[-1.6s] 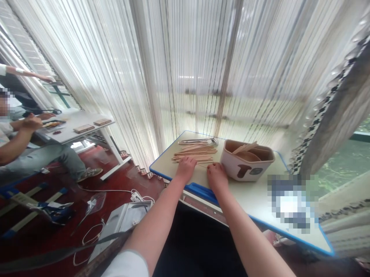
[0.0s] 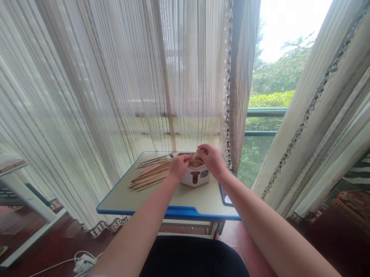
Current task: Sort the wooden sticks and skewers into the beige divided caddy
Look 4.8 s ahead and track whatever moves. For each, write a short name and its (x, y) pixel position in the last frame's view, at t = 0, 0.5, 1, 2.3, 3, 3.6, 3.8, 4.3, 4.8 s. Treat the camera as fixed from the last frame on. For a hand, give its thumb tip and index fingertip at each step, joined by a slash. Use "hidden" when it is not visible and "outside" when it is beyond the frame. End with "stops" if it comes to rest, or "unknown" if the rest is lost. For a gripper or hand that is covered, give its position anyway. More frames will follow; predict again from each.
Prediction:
left hand: (189, 158)/(191, 161) (190, 158)/(192, 160) (190, 157)/(191, 160) (191, 159)/(191, 160) (176, 163)/(172, 153) (151, 185)/(152, 183) (151, 185)/(152, 184) stops
right hand: (199, 150)/(197, 148) (195, 156)/(192, 155) (192, 157)/(189, 157) (199, 154)/(197, 148) (198, 155)/(196, 150) (164, 184)/(165, 176) (168, 183)/(167, 175) (168, 183)/(165, 179) (169, 183)/(167, 183)

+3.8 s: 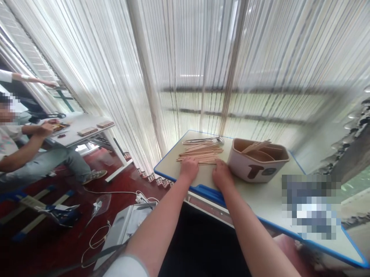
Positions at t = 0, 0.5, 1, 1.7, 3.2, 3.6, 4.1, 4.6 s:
wooden stick: (204, 163) (203, 164) (204, 166) (206, 164) (287, 131) (278, 135) (265, 143) (256, 148)
left hand: (199, 164)/(199, 163) (199, 165)/(198, 166) (199, 165)/(199, 165) (201, 166)/(203, 165) (271, 136)/(276, 131) (273, 144)/(267, 146) (269, 144)/(266, 142) (258, 147)/(254, 151)
right hand: (216, 167)/(215, 159) (216, 167)/(212, 162) (217, 167)/(213, 166) (218, 166)/(216, 163) (333, 108)/(320, 109) (298, 122)/(294, 118) (271, 138)/(267, 134) (268, 147)/(260, 141)

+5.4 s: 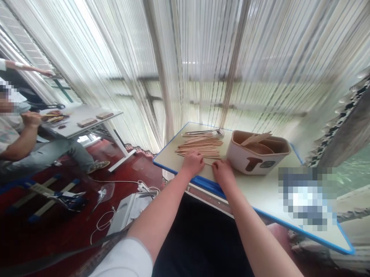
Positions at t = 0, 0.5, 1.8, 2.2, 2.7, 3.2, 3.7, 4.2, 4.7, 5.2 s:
wooden stick: (205, 162) (208, 159) (296, 127) (281, 130) (279, 131) (262, 136) (257, 138) (257, 138) stops
left hand: (202, 160)/(203, 161) (201, 161)/(202, 161) (258, 137)/(259, 136) (256, 139)/(255, 141) (257, 135)/(254, 138) (255, 140)/(251, 143) (254, 139)/(252, 142) (260, 136)/(253, 143) (259, 138)/(258, 141) (260, 133)/(256, 139)
right hand: (214, 165)/(213, 165) (223, 162)/(222, 162) outside (338, 115)/(326, 112) (329, 114)/(318, 111) (281, 133)/(275, 129) (269, 135)/(264, 132) (267, 135)/(263, 133) (275, 132)/(270, 128) (271, 132)/(265, 130)

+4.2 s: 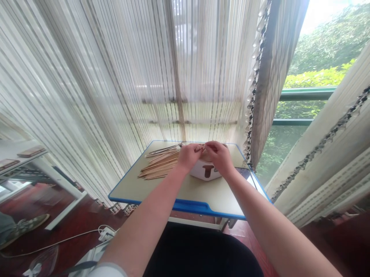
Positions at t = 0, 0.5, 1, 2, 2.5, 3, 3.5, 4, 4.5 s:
wooden stick: hidden hidden hidden hidden hidden hidden (173, 180) (183, 167) (210, 143)
left hand: (204, 148)/(202, 154) (205, 149)/(205, 151) (204, 145)/(203, 150) (205, 147)/(205, 150) (205, 149)/(206, 150) (172, 166)/(172, 161) (168, 180)/(168, 179) (175, 173)/(177, 168) (201, 151)/(205, 145)
right hand: (207, 146)/(205, 145) (211, 143)/(209, 140) (209, 144)/(206, 142) (208, 145)/(208, 141) (211, 147)/(206, 142) (186, 175)/(179, 169) (182, 180)/(182, 181) (193, 165)/(195, 159) (228, 129)/(221, 128)

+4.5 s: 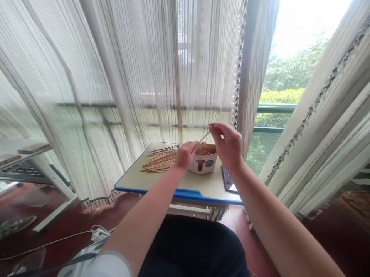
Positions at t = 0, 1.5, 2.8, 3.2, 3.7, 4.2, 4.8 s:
wooden stick: (202, 138) (198, 145) (197, 147) hidden hidden hidden hidden
wooden stick: hidden hidden hidden hidden (170, 172) (171, 171) (197, 138)
right hand: (212, 127)/(209, 127) (201, 139)/(199, 140) (200, 145)/(198, 144) (192, 155)/(192, 150) (176, 172)/(176, 173) (178, 168)/(180, 167) (206, 131)/(204, 128)

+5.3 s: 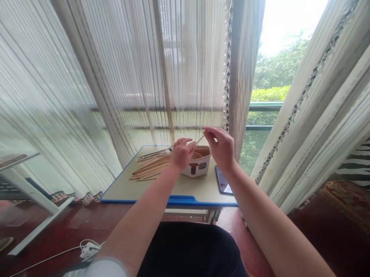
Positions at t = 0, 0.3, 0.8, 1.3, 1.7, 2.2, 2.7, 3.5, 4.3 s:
wooden stick: (198, 142) (196, 144) (192, 149) (191, 150) (190, 150) hidden hidden hidden hidden
wooden stick: hidden hidden hidden hidden hidden hidden (168, 181) (171, 174) (176, 170)
left hand: (194, 147)/(196, 143) (192, 149)/(193, 140) (189, 151)/(190, 150) (191, 151)/(190, 152) (191, 151)/(187, 146) (160, 173)/(161, 169) (163, 180)/(164, 179) (159, 178)/(162, 177) (164, 177)/(161, 169)
right hand: (207, 132)/(203, 129) (202, 138)/(199, 136) (196, 144)/(193, 142) (194, 147)/(191, 146) (197, 149)/(195, 143) (170, 181)/(168, 176) (173, 180)/(173, 180) (182, 172)/(183, 172) (189, 168)/(188, 168)

